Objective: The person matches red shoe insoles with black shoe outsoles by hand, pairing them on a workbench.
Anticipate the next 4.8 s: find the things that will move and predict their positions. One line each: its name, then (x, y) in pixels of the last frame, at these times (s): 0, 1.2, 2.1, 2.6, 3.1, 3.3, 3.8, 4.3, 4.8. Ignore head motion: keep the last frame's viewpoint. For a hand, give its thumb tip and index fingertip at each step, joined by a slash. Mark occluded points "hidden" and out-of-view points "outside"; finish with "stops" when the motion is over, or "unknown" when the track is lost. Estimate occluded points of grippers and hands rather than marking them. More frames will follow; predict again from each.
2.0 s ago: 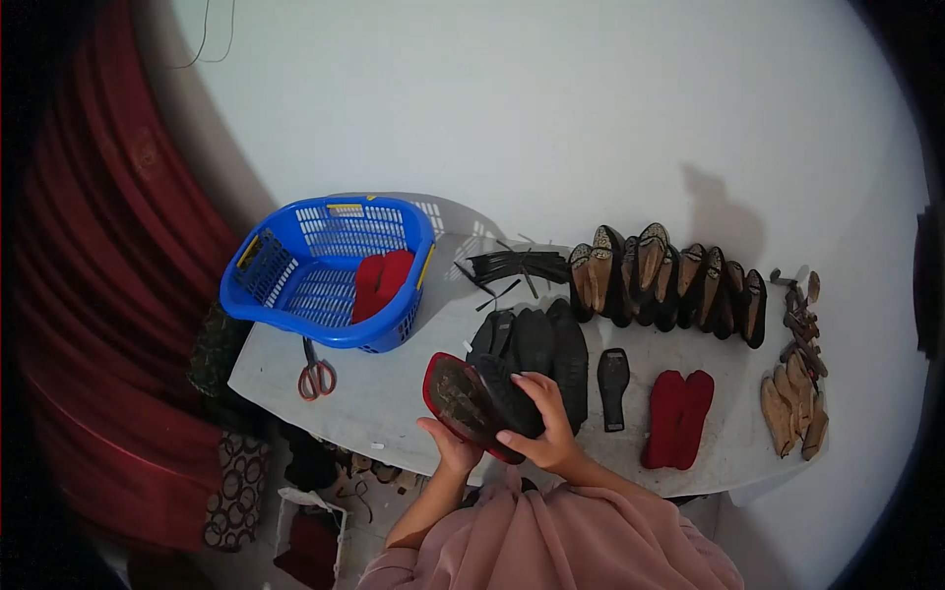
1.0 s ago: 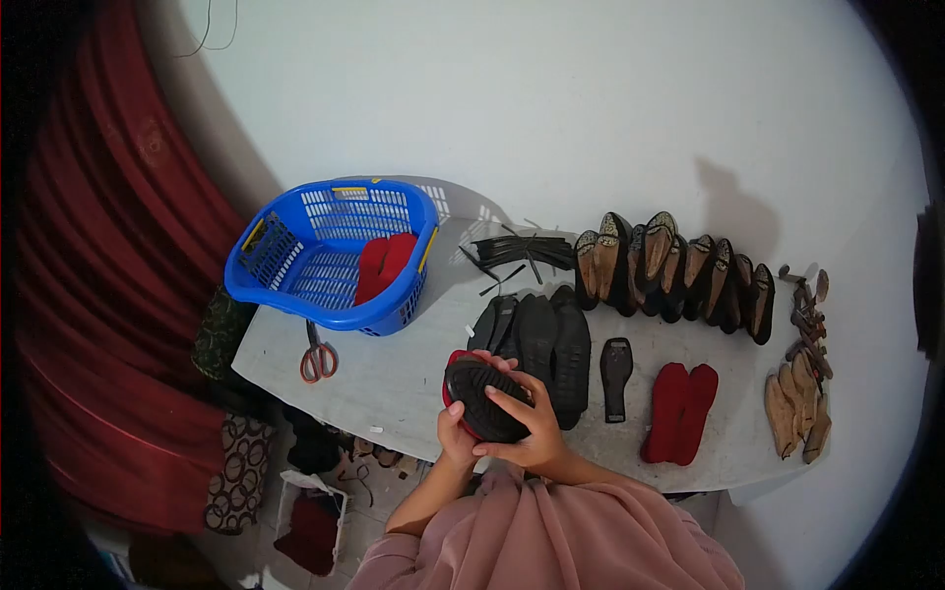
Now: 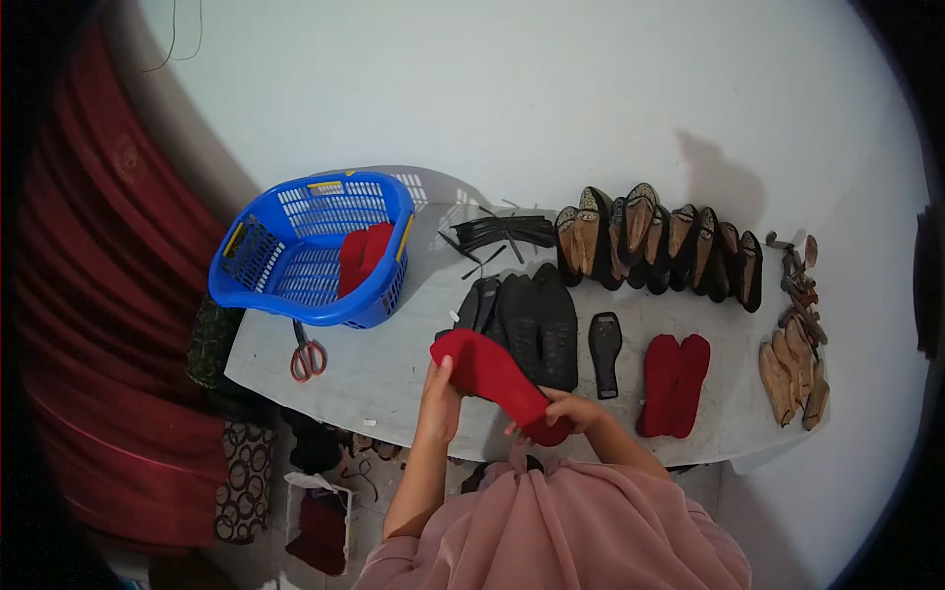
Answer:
red insole: (499, 382) (586, 426) (578, 427) (581, 426) (580, 430) (582, 429) (582, 426) (591, 431) (594, 436)
black ribbed outsole: (498, 388) (597, 407) hidden hidden hidden hidden hidden hidden (593, 428)
left hand: (441, 354)/(456, 344) (532, 410)/(541, 407) (567, 418)/(552, 399) (574, 419)/(561, 395) (572, 444)/(581, 421) (570, 441)/(581, 418) (576, 436)/(572, 407) (592, 432)/(578, 412) (592, 437)/(589, 420)
right hand: (549, 422)/(508, 400) (620, 457)/(620, 412) (595, 407)/(602, 388) (592, 406)/(602, 381) (591, 439)/(582, 414) (592, 433)/(585, 407) (592, 433)/(594, 409) (607, 436)/(615, 417) (609, 439)/(607, 423)

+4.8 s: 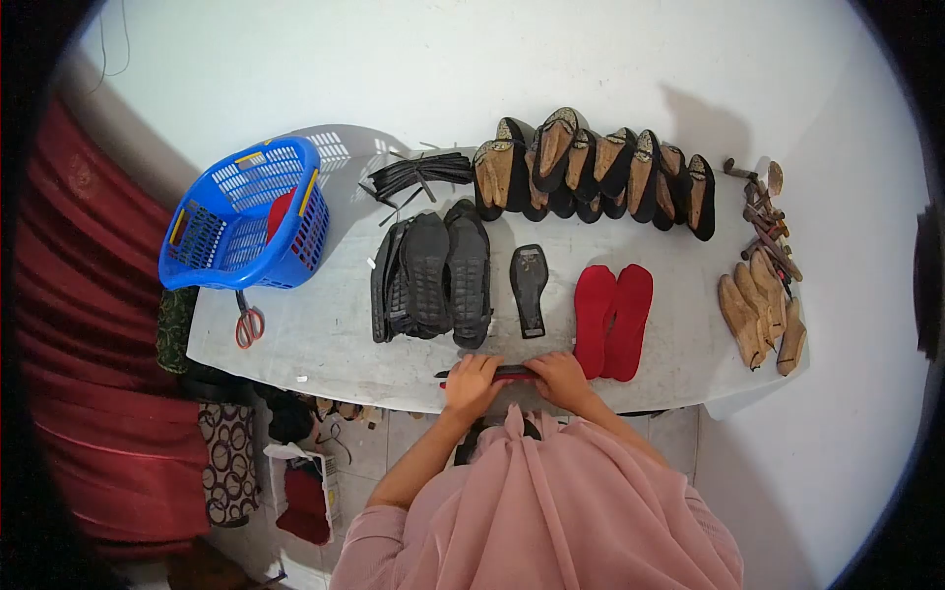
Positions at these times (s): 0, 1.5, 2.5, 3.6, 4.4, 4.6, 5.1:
red insole: (511, 379) (486, 369) (491, 375) (499, 366) hidden hidden hidden
black ribbed outsole: (509, 370) (486, 363) (493, 391) hidden (489, 381) stops
left hand: (507, 380)/(500, 361) (481, 376)/(474, 364) (451, 368)/(448, 365) (477, 384)/(468, 375) (471, 361)/(448, 343) (468, 360)/(451, 346) (492, 381)/(487, 359)
right hand: (533, 383)/(527, 365) (495, 374)/(493, 360) (517, 370)/(526, 349) (525, 375)/(524, 357) (509, 361)/(513, 338) (508, 360)/(511, 333) (496, 369)/(493, 344)

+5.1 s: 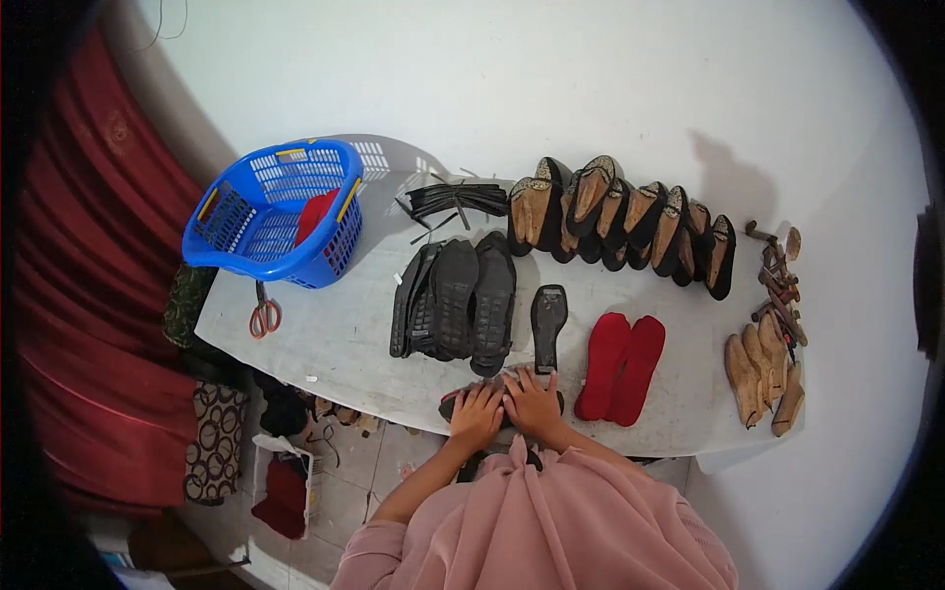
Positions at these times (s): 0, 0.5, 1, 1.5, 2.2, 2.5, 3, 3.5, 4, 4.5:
red insole: hidden hidden hidden (428, 371) (269, 210) (312, 205) (335, 223) (318, 213) stops
black ribbed outsole: (501, 409) (500, 410) (498, 405) (424, 348) (287, 200) hidden hidden hidden hidden hidden
left hand: (501, 410)/(499, 388) (484, 411)/(475, 384) (478, 427)/(482, 391) (391, 370)/(400, 370) (268, 198)/(259, 181) (312, 190)/(309, 178) (336, 209)/(323, 194) (300, 178)/(290, 158) (420, 347)/(415, 324) (493, 343)/(486, 319)
right hand: (507, 399)/(508, 375) (519, 405)/(529, 377) (519, 420)/(522, 387) (462, 381)/(462, 367) (270, 248)/(284, 230) (295, 236)/(310, 205) (315, 238)/(328, 214) (429, 279)/(446, 260) (584, 359)/(600, 351) (618, 380)/(653, 375)

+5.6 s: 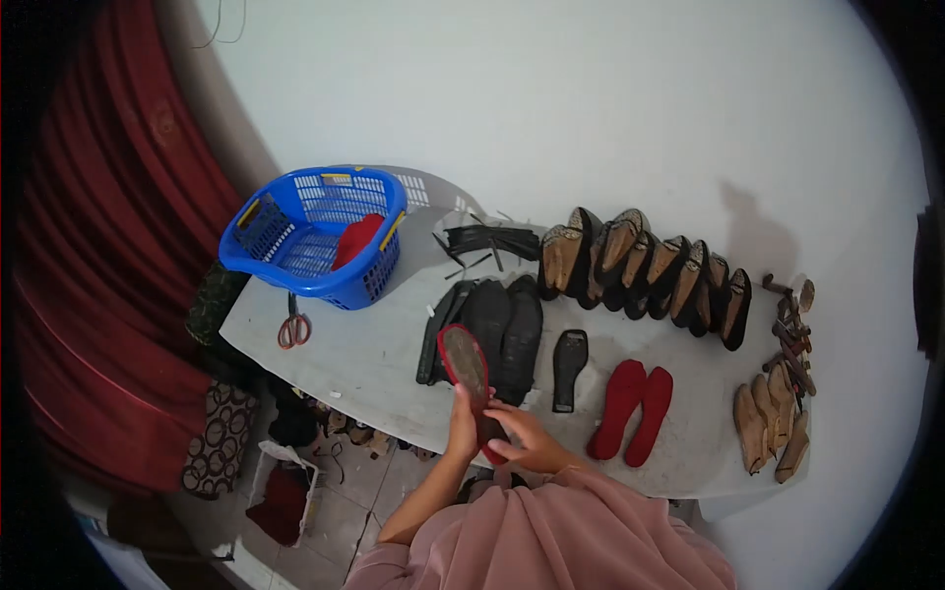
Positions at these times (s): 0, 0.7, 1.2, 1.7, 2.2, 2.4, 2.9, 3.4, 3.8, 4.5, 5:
red insole: (471, 386) (387, 385) (412, 360) (436, 362) (444, 367) (443, 370) (434, 365) (431, 349) (400, 344) (375, 338) (381, 340)
black ribbed outsole: (520, 339) (523, 344) (521, 344) (516, 343) (468, 368) (465, 375) (461, 382) (460, 378) (443, 374) (430, 372) (429, 373)
left hand: (453, 387)/(482, 384) (352, 394)/(396, 366) (367, 361)/(422, 329) (438, 363)/(436, 328) (478, 394)/(436, 328) (477, 400)/(446, 332) (441, 394)/(457, 342) (439, 363)/(442, 336) (403, 355)/(404, 331) (368, 350)/(373, 326) (377, 350)/(382, 328)
right hand: (494, 439)/(493, 410) (528, 326)/(543, 319) (518, 322)/(527, 315) (537, 321)/(507, 316) (486, 408)/(476, 358) (468, 414)/(468, 365) (455, 423)/(458, 373) (453, 417)/(451, 373) (466, 406)/(474, 357) (484, 403)/(496, 357) (483, 399)/(485, 357)

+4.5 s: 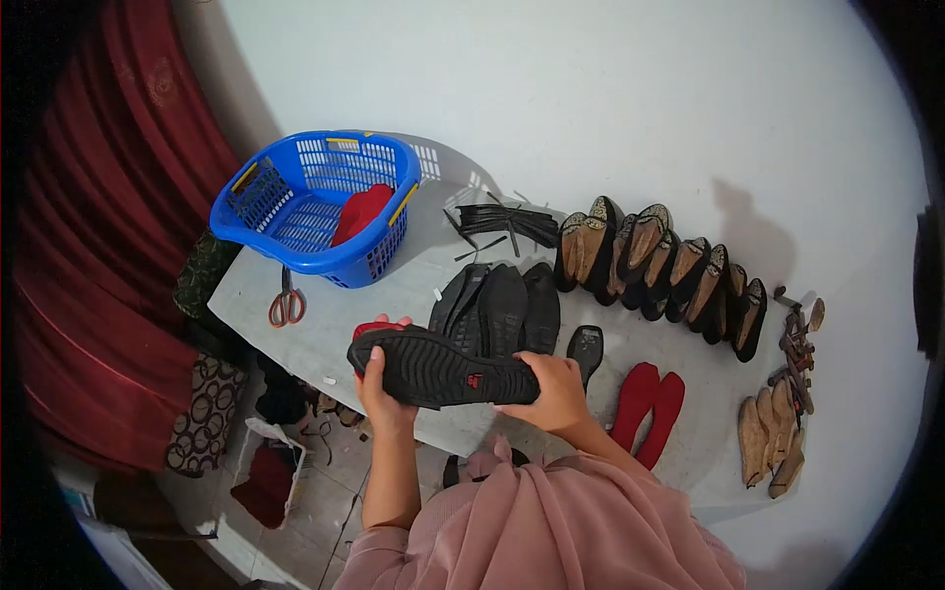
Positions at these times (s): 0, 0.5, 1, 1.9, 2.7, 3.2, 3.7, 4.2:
red insole: (384, 332) (390, 334) (446, 381) (468, 370) (464, 408) (485, 410) (536, 402) (561, 404)
black ribbed outsole: (444, 373) (443, 373) (454, 375) (510, 369) (462, 424) (501, 421) (546, 415) (596, 406)
left hand: (377, 349)/(382, 318) (387, 348)/(392, 320) (417, 356)/(404, 326) (398, 335)/(404, 333) (410, 387)/(410, 379) (456, 391)/(446, 363) (518, 404)/(519, 383) (541, 396)/(545, 387)
right hand: (503, 410)/(520, 360) (502, 404)/(508, 359) (508, 420)/(504, 385) (521, 395)/(514, 369) (516, 415)/(521, 401) (502, 425)/(514, 410) (559, 426)/(566, 397) (579, 423)/(584, 398)

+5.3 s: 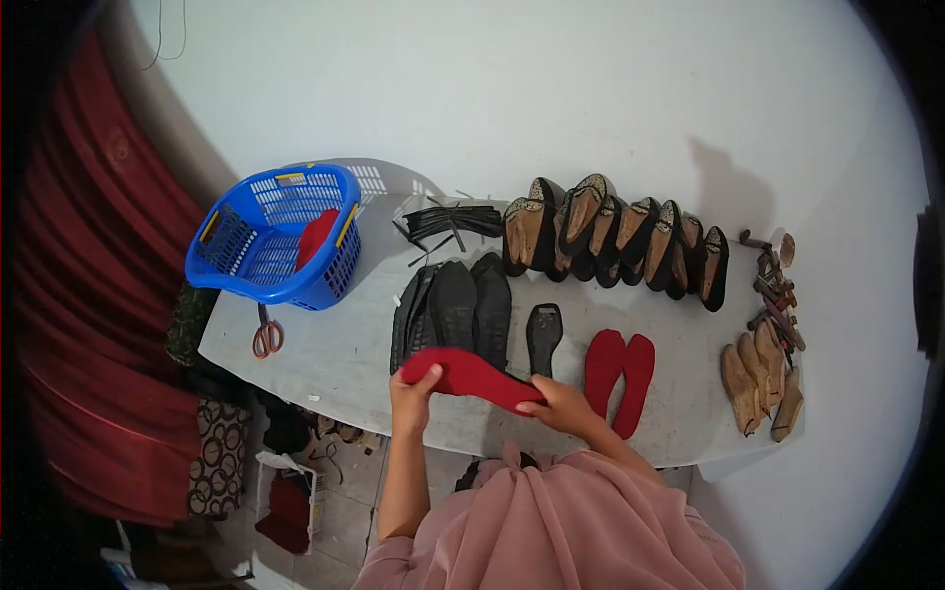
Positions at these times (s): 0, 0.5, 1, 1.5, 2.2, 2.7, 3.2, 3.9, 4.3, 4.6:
red insole: (474, 378) (509, 422) (516, 424) (512, 417) (513, 415) (508, 417) (505, 412) (498, 415) (504, 413) (507, 413)
black ribbed outsole: (509, 376) (509, 413) (516, 416) (512, 411) (513, 409) (508, 410) (507, 403) (500, 430) hidden hidden
left hand: (436, 366)/(435, 358) (477, 428)/(483, 410) (496, 429)/(501, 411) (506, 422)/(501, 409) (506, 419)/(505, 407) (489, 421)/(481, 415) (474, 420)/(464, 415) (468, 420)/(448, 414) (484, 401)/(464, 386) (490, 400)/(459, 383)
right hand: (518, 408)/(534, 393) (547, 423)/(544, 406) (536, 430)/(540, 415) (520, 418)/(528, 408) (521, 422)/(523, 407) (528, 421)/(536, 410) (542, 418)/(548, 402) (534, 414)/(541, 395) (522, 397)/(526, 382) (520, 391)/(532, 362)

